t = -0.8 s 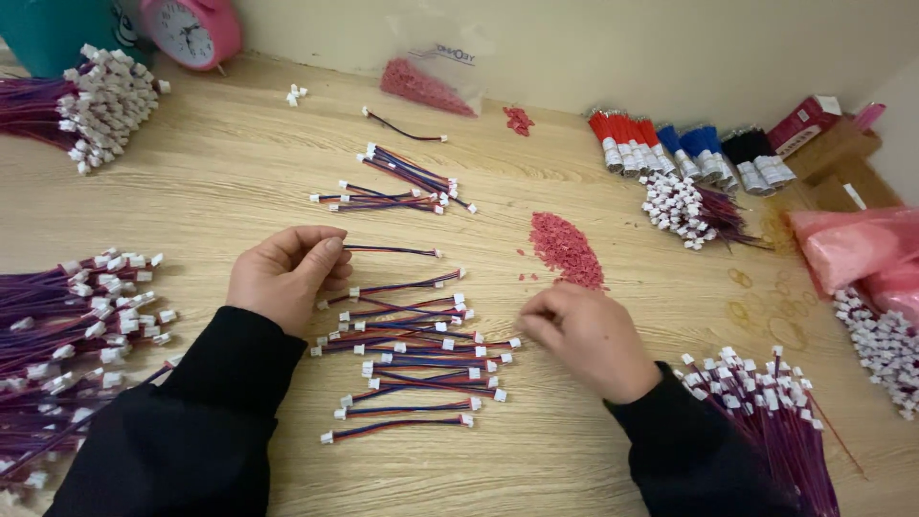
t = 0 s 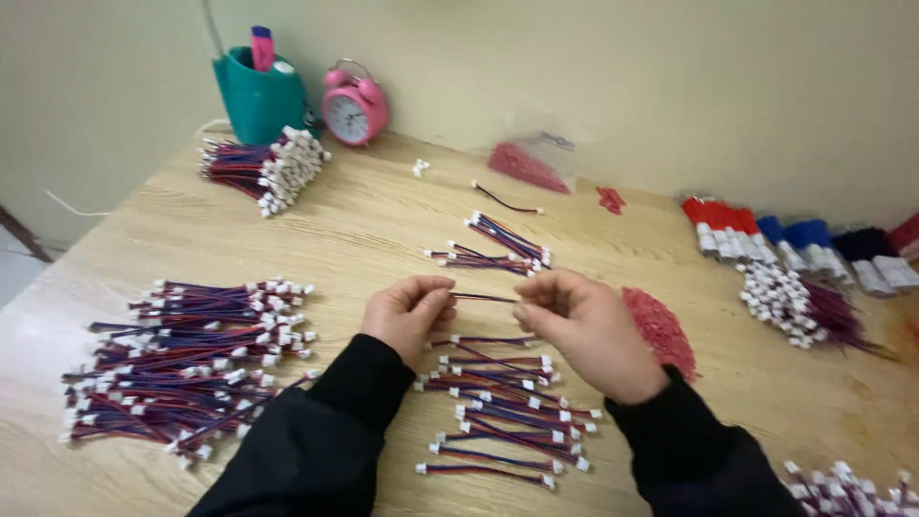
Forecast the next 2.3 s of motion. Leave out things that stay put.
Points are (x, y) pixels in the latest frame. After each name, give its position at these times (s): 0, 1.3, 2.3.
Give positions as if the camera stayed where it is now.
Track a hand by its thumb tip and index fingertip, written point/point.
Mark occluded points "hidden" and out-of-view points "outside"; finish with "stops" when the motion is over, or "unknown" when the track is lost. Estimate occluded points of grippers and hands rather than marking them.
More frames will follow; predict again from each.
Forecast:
short multicolored wire with white connectors: (484, 297) (459, 301) (478, 314)
right hand: (518, 318)/(516, 293) (462, 302)/(462, 294) (473, 300)/(465, 294)

